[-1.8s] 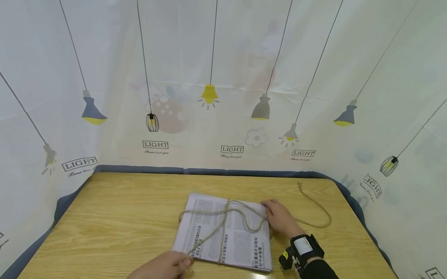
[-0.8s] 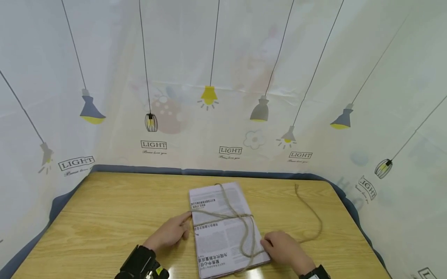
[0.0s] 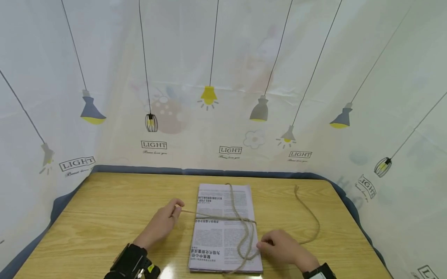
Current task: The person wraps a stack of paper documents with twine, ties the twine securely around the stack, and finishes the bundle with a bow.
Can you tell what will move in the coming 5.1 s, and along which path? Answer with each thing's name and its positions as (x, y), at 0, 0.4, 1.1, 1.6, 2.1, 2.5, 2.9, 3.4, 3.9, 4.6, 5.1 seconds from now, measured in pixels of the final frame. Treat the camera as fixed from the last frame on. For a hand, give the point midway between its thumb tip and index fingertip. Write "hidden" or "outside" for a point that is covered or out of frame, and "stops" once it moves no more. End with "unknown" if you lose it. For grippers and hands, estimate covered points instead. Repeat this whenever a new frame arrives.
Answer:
length of jute twine: (242, 219) (237, 220) (226, 221) (225, 222) (224, 224) (224, 224) (223, 225) (222, 224) (222, 223) (223, 214) (222, 214)
left hand: (187, 204) (177, 214) (154, 213) (143, 216) (139, 217) (138, 220) (140, 214) (170, 189) (194, 180) (144, 186) (140, 195)
right hand: (258, 242) (260, 222) (263, 219) (276, 215) (282, 217) (281, 217) (277, 216) (267, 198) (258, 193) (276, 207) (277, 211)

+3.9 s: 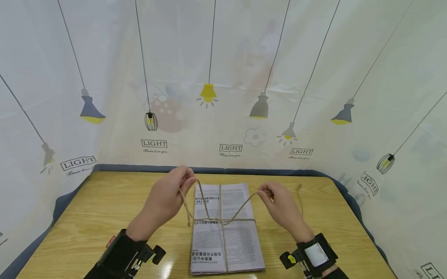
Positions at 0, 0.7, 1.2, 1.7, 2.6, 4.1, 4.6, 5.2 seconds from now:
stack of printed papers: (225, 226) (224, 218) (224, 217) (224, 218) (224, 218) (221, 223) (222, 223) (227, 223)
length of jute twine: (222, 222) (223, 212) (222, 212) (222, 214) (223, 214) (222, 219) (223, 219) (227, 219)
left hand: (194, 178) (144, 185) (141, 193) (141, 210) (155, 210) (183, 206) (184, 206) (194, 199)
right hand: (258, 191) (277, 205) (277, 209) (275, 214) (269, 208) (278, 202) (275, 208) (266, 231)

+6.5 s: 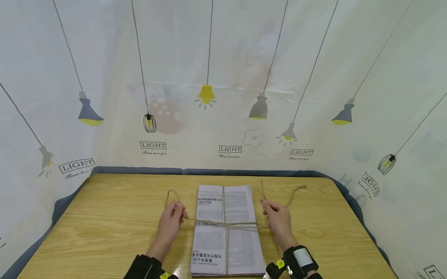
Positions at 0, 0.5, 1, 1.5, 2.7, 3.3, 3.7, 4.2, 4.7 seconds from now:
left hand: (186, 202) (189, 197) (188, 195) (187, 194) (174, 195) (176, 194) (175, 194) (170, 189) (168, 187)
right hand: (261, 197) (243, 192) (216, 204) (224, 209) (285, 188) (246, 170) (219, 196) (228, 213) (240, 213)

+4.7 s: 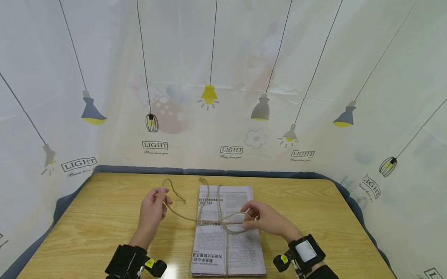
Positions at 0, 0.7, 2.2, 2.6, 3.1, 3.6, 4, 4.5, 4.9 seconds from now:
left hand: (170, 187) (175, 178) (221, 186) (226, 192) (229, 215) (231, 208) stops
right hand: (242, 214) (250, 211) (249, 207) (252, 206) (254, 203) (246, 206) (246, 208) (244, 213) (258, 225)

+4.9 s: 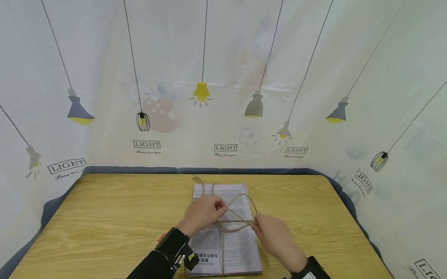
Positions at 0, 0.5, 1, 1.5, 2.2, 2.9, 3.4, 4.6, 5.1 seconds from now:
left hand: (227, 206) (215, 196) (203, 201) (194, 204) (157, 187) (111, 188) (89, 190) (92, 203) (142, 204)
right hand: (253, 223) (275, 225) (277, 223) (285, 218) (310, 203) (324, 202) (331, 203) (323, 212) (277, 211)

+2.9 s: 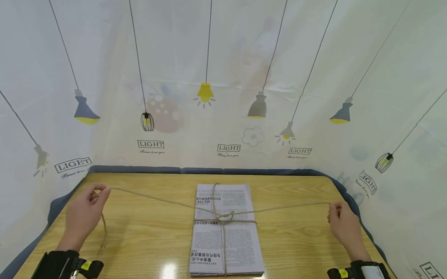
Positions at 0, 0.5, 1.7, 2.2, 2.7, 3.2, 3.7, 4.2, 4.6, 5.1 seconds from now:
left hand: (116, 187) (95, 189) (98, 201) (146, 203) (207, 215) (205, 213) (203, 212) (203, 213) (203, 216) (197, 216)
right hand: (327, 203) (335, 204) (326, 213) (280, 212) (240, 220) (242, 216) (243, 217) (244, 216) (243, 218) (248, 219)

